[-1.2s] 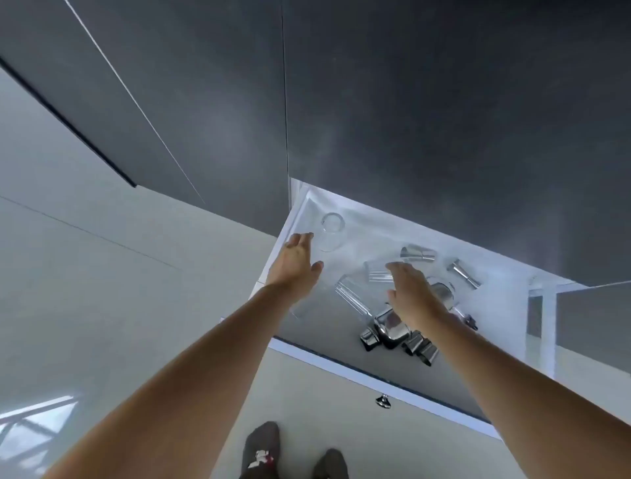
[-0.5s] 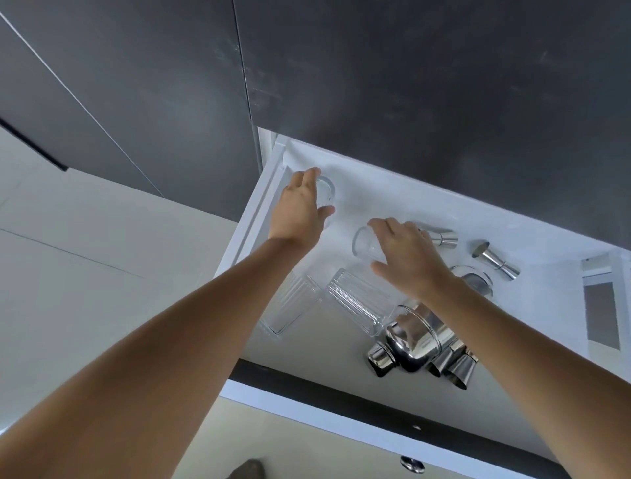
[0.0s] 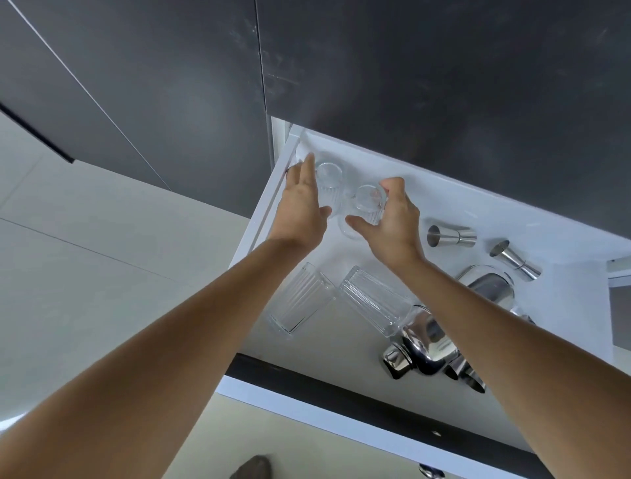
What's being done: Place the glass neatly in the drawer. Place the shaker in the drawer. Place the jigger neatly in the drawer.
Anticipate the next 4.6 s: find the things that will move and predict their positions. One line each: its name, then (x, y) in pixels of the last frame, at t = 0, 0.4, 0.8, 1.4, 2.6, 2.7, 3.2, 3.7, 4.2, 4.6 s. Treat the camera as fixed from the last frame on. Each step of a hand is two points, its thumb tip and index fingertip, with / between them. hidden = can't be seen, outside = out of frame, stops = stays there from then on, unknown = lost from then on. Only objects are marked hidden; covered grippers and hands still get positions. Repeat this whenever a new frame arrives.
clear ribbed glass with sticker: (300, 298) (306, 294) (303, 271) (297, 223) (313, 224) stops
clear ribbed glass: (373, 299) (373, 299) (372, 282) (361, 240) stops
steel cocktail shaker: (449, 321) (449, 321) (449, 321) (449, 321) (405, 335) (382, 335) (329, 348) (347, 292) stops
steel jigger: (452, 236) (452, 236) (452, 236) (452, 236) (452, 236) (452, 236) (452, 236) (452, 236) (448, 254) (426, 227)
steel jigger: (516, 260) (516, 260) (516, 260) (516, 260) (516, 260) (516, 260) (516, 260) (516, 260) (504, 266) (474, 240)
left hand: (329, 202)/(313, 149) (320, 325)/(299, 263) (304, 305)/(291, 258) (319, 242)/(305, 207) (400, 334)/(394, 290) (386, 329)/(382, 296) (341, 320)/(344, 323) (454, 278)/(456, 240) (447, 257)/(441, 244) (429, 241)/(425, 230)
right hand: (347, 218)/(377, 190) (358, 220)/(395, 196) (350, 301)/(368, 271) (342, 253)/(370, 229) (444, 292)/(450, 280) (428, 300)/(433, 289) (384, 348)/(395, 340) (521, 292)/(512, 289) (511, 284)/(511, 271) (473, 245)/(480, 230)

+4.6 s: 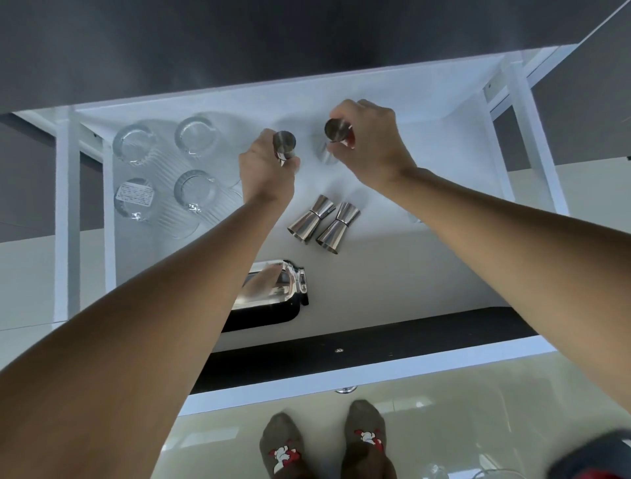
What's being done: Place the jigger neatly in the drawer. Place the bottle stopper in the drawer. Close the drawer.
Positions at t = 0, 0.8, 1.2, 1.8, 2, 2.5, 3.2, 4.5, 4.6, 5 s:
steel jigger: (336, 136) (324, 144) (324, 144) (324, 144) (324, 144) (324, 144) (324, 144) hidden hidden hidden
steel jigger: (311, 218) (293, 197) (285, 183) (282, 187) (282, 187) (282, 187) (282, 187) (282, 187) (282, 187) hidden
steel jigger: (337, 227) (317, 225) (322, 183) (322, 185) (322, 186) (322, 186) (322, 186) (322, 186) (322, 186) hidden
clear bottle stopper with black tip: (412, 193) (412, 193) (412, 193) (412, 193) (424, 195) (401, 162) (388, 161) hidden hidden hidden
clear bottle stopper with black tip: (436, 213) (436, 213) (436, 213) (432, 222) (439, 231) (449, 171) (415, 158) hidden hidden hidden
white drawer with dark front: (311, 242) (311, 242) (311, 242) (311, 242) (311, 242) (311, 242) (311, 242) (316, 178) (314, 168) (309, 139)
left hand: (294, 161)/(286, 151) (298, 205)/(294, 198) (293, 196)/(281, 178) (339, 176)/(356, 139) (402, 199)/(424, 178) (400, 182)/(396, 164) (403, 189)/(366, 147) (264, 230)/(171, 193) (262, 207)/(161, 178) (253, 132)/(122, 147)
right hand: (333, 144)/(335, 124) (313, 211)/(330, 214) (316, 192)/(321, 174) (422, 207)/(423, 205) (434, 214)/(430, 220) (436, 182)/(469, 140) (412, 183)/(436, 147) (353, 221)/(424, 154) (349, 198)/(426, 135) (338, 129)/(463, 108)

